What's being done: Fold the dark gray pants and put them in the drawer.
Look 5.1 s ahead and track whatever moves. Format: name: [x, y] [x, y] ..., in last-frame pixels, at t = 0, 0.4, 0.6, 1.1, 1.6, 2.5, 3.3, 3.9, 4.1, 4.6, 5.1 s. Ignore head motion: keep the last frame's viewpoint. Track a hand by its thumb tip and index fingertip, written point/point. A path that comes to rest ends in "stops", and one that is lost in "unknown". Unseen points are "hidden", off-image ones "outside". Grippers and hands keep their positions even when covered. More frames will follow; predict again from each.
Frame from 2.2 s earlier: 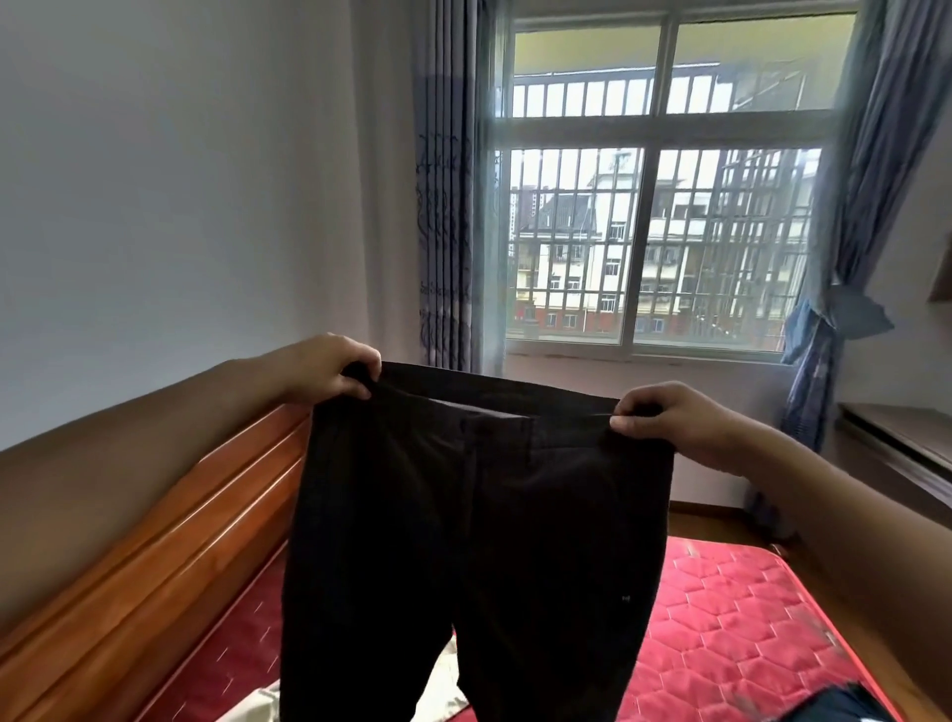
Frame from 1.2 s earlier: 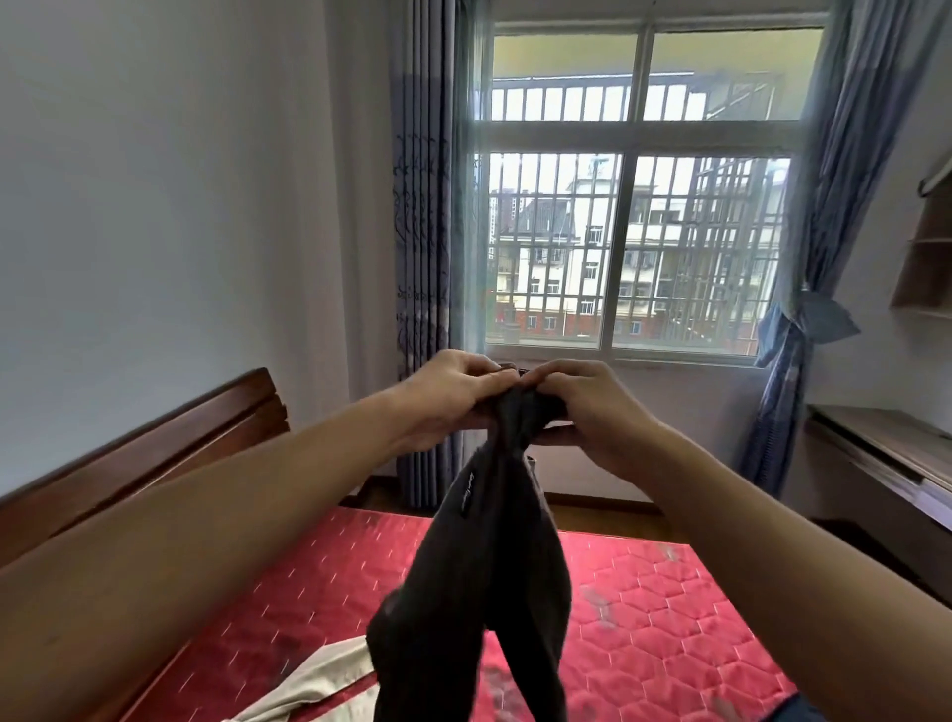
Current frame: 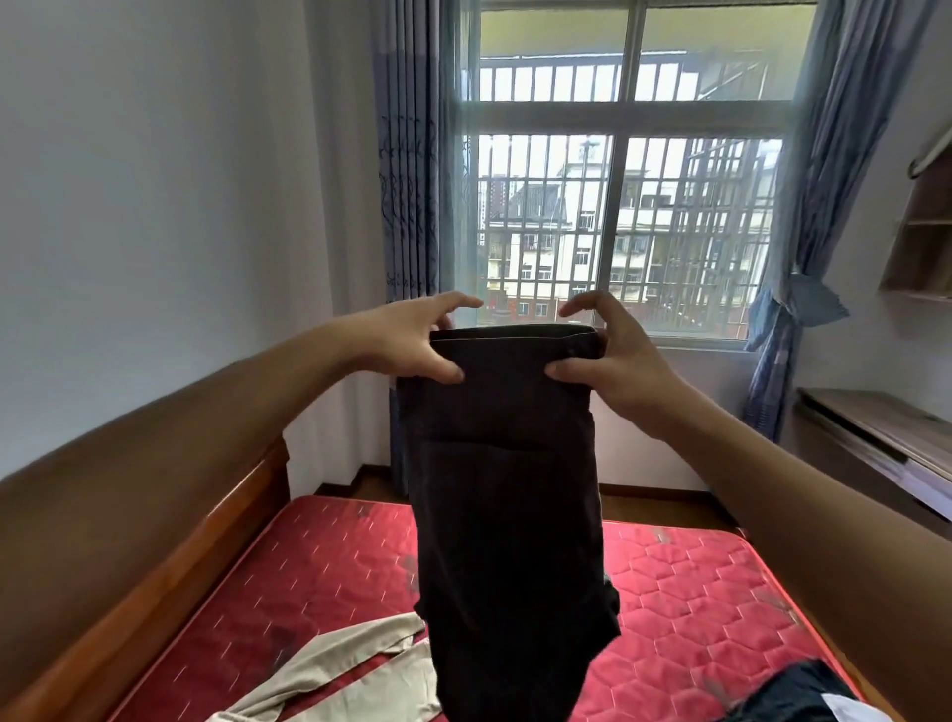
dark gray pants: [510, 536] [530, 530] [502, 497] [442, 483] [435, 488] [522, 486] [524, 605] outside outside outside outside
left hand: [464, 377]/[485, 308] [512, 342]/[518, 327] [480, 298]/[489, 283] [448, 289]/[456, 271] [388, 293]/[402, 274] [405, 333]/[413, 307] [466, 469]/[466, 443] [457, 615]/[465, 595] [462, 656]/[457, 618] outside outside
right hand: [551, 374]/[559, 321] [574, 523]/[562, 496] [615, 549]/[624, 578] [555, 474]/[547, 476] [544, 468]/[529, 455] [562, 345]/[557, 329] [596, 511]/[587, 478] [541, 632]/[541, 605] [524, 663]/[535, 620] outside outside

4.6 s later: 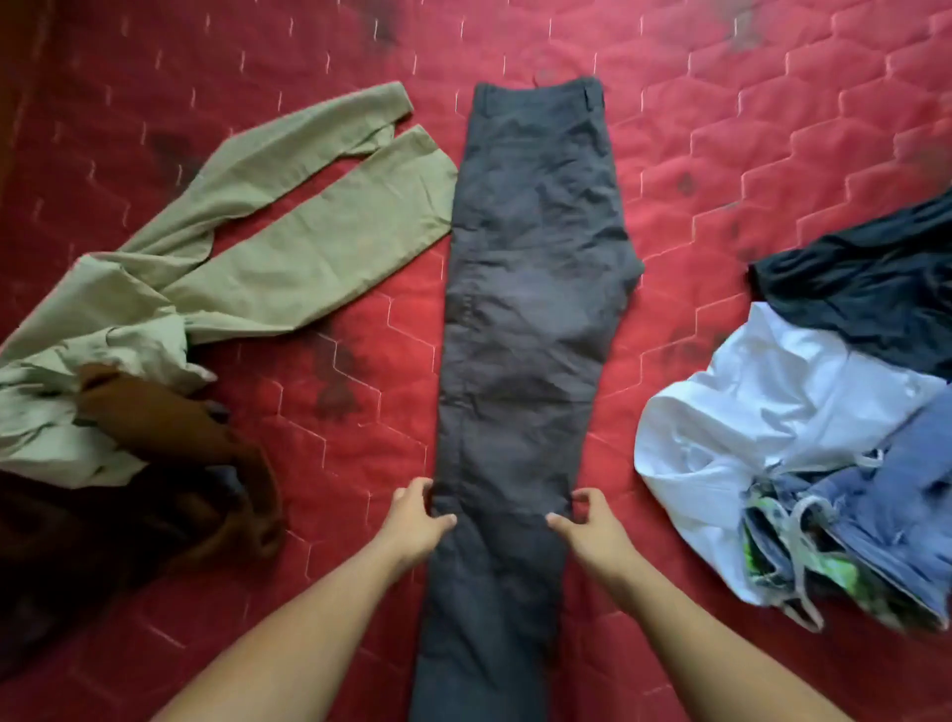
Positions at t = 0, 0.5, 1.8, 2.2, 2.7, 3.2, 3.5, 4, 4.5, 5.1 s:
dark gray pants: [518, 395] [516, 404] [523, 291] [528, 320] [528, 402] [522, 385] [526, 384] [528, 370] [531, 381] [537, 383]
left hand: [451, 519]/[437, 490] [449, 628]/[458, 616] [479, 347]/[494, 361] [463, 487]/[468, 476] [469, 492]/[468, 484] [469, 351]/[449, 312] [514, 364]/[513, 317] [516, 295]/[511, 252] [525, 397]/[524, 346] [521, 400]/[522, 346]
right hand: [544, 519]/[565, 503] [511, 645]/[506, 633] [577, 335]/[541, 346] [542, 486]/[535, 477] [547, 499]/[544, 492] [559, 384]/[572, 350] [530, 381]/[542, 335] [531, 310]/[550, 267] [552, 401]/[576, 354] [611, 399]/[628, 409]

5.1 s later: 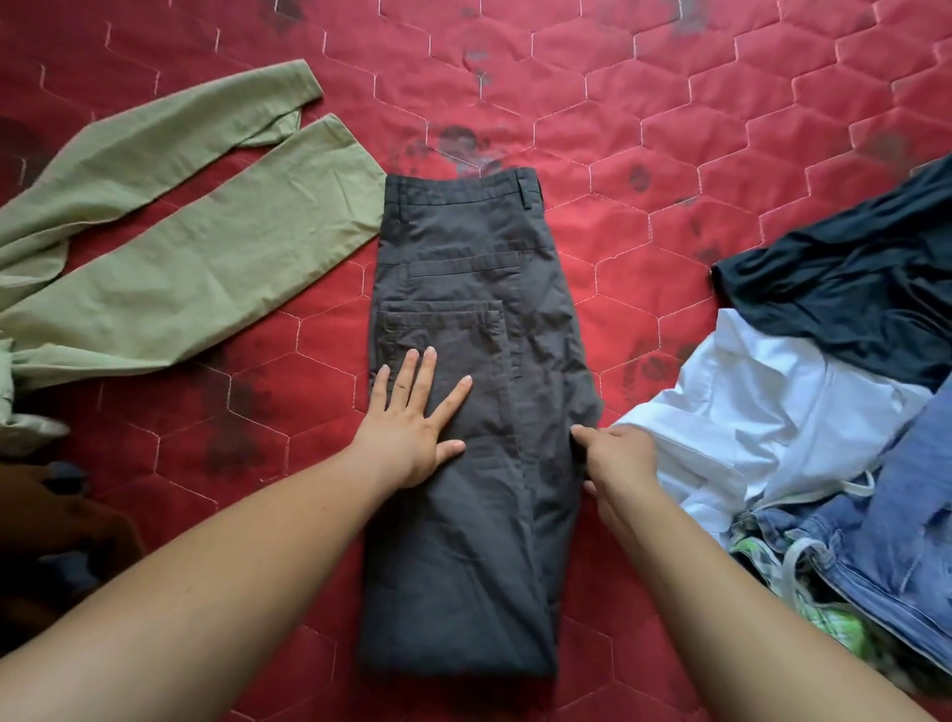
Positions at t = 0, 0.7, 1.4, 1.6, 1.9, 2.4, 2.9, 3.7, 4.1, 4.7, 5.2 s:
dark gray pants: [479, 417] [480, 415] [472, 425] [472, 413] [469, 394] [476, 390] [466, 402] [478, 395] [470, 414] [474, 406] [474, 465]
left hand: [464, 435]/[461, 371] [464, 434]/[460, 372] [407, 330]/[396, 290] [404, 339]/[400, 328] [398, 223]/[371, 176] [409, 546]/[397, 480] [329, 556]/[377, 502] [404, 476]/[412, 468] [379, 437]/[384, 413] [439, 427]/[427, 365] [419, 387]/[424, 337]
right hand: [568, 429]/[588, 441] [580, 405]/[581, 398] [472, 339]/[496, 330] [476, 344]/[489, 346] [479, 222]/[498, 203] [514, 569]/[533, 506] [576, 559]/[521, 532] [517, 505]/[516, 491] [521, 413]/[521, 405] [479, 450]/[492, 392] [489, 404]/[504, 352]

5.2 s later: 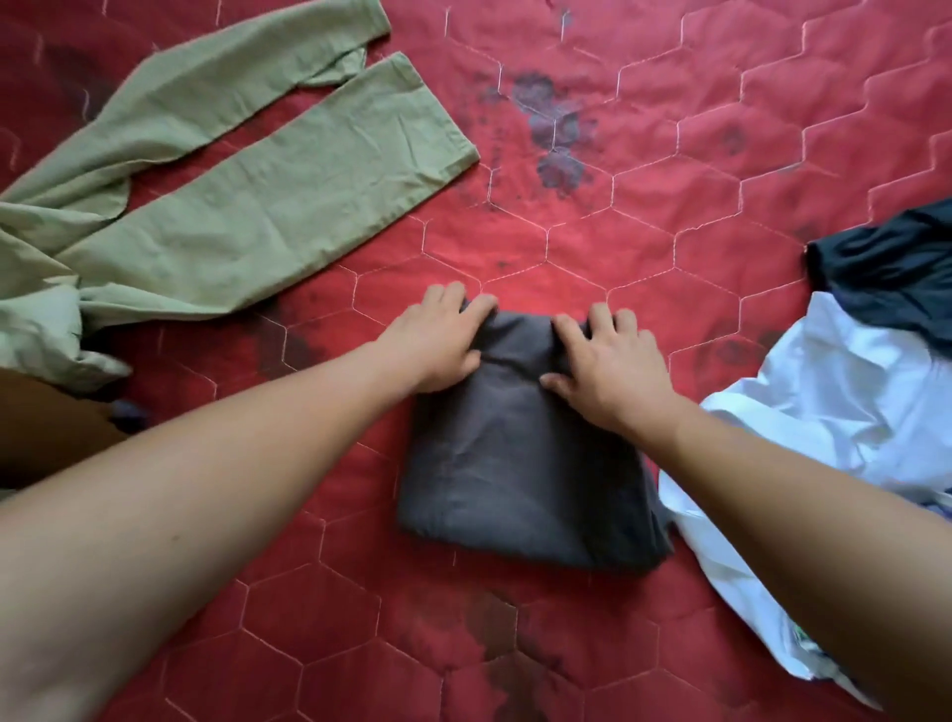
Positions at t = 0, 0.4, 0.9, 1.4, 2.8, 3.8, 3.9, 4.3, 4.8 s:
dark gray pants: [528, 439] [534, 409] [544, 398] [540, 389] [564, 430] hidden hidden hidden hidden
left hand: [477, 354]/[484, 302] [459, 306]/[450, 291] [449, 500]/[459, 457] [503, 410]/[505, 350] [481, 414]/[495, 361] unknown
right hand: [548, 378]/[567, 324] [628, 321]/[636, 312] [572, 530]/[563, 472] [527, 418]/[554, 355] [628, 441]/[615, 378] unknown

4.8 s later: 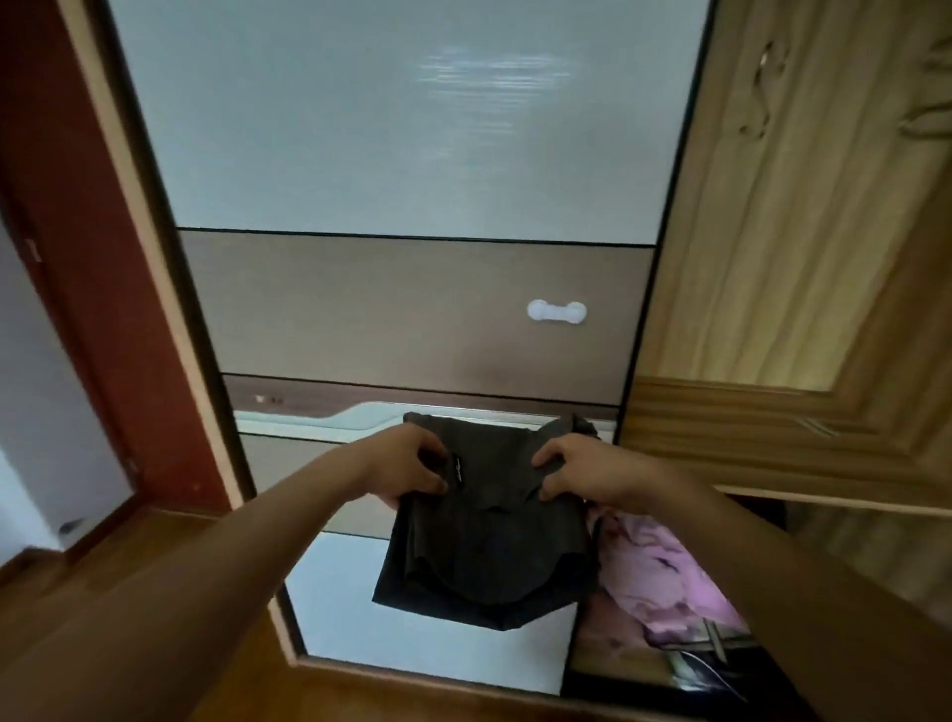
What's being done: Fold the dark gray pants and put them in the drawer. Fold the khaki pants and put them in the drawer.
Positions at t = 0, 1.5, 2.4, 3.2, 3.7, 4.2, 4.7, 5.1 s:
dark gray pants: [491, 518] [697, 434] [629, 387] [621, 390] [621, 390] hidden hidden hidden
left hand: [442, 482]/[448, 455] [660, 423]/[663, 406] [602, 424]/[608, 405] [648, 424]/[628, 411] [729, 478]/[719, 473] outside unknown
right hand: [536, 492]/[528, 467] [734, 434]/[718, 421] [648, 420]/[638, 404] [687, 420]/[683, 411] [797, 500]/[799, 496] outside unknown

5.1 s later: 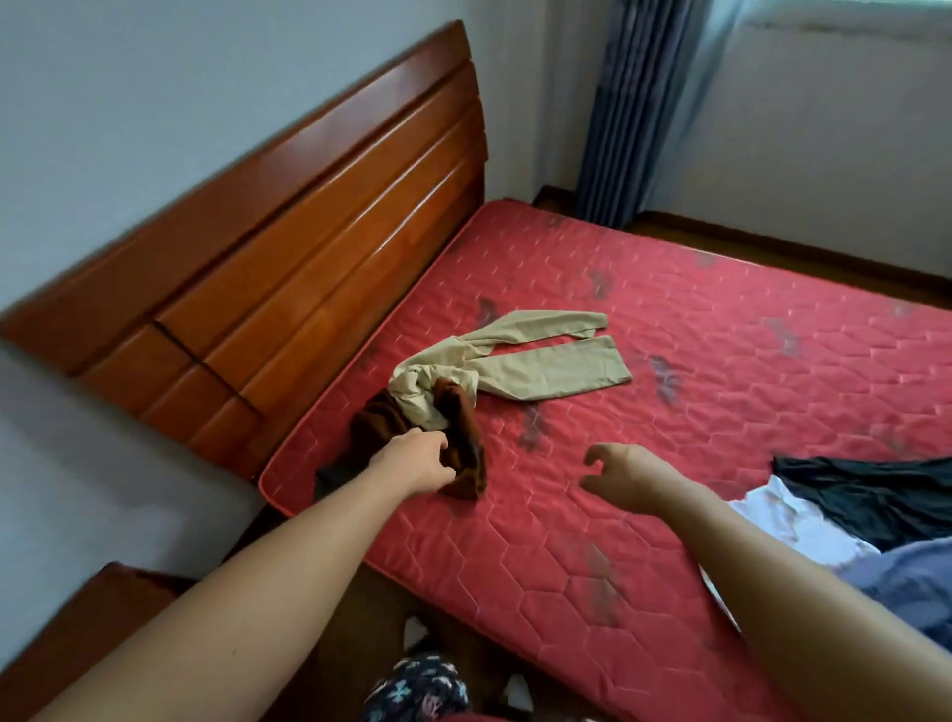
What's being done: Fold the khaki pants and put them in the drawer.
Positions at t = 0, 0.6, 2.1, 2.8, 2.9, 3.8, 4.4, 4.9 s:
khaki pants: [491, 368] [491, 368] [472, 287] [635, 323] [650, 333] [652, 252] [668, 251] [677, 253]
left hand: [454, 471]/[445, 442] [432, 408]/[432, 398] [433, 232]/[444, 227] [632, 157]/[654, 136] [663, 152]/[657, 139] [606, 44]/[634, 36] [572, 26]/[608, 40] [617, 43]/[609, 27]
right hand: [578, 480]/[583, 462] [485, 395]/[492, 395] [515, 224]/[517, 215] [673, 121]/[699, 64] [712, 129]/[749, 75] [896, 144]/[896, 113] [857, 166]/[866, 139] [868, 174]/[900, 182]

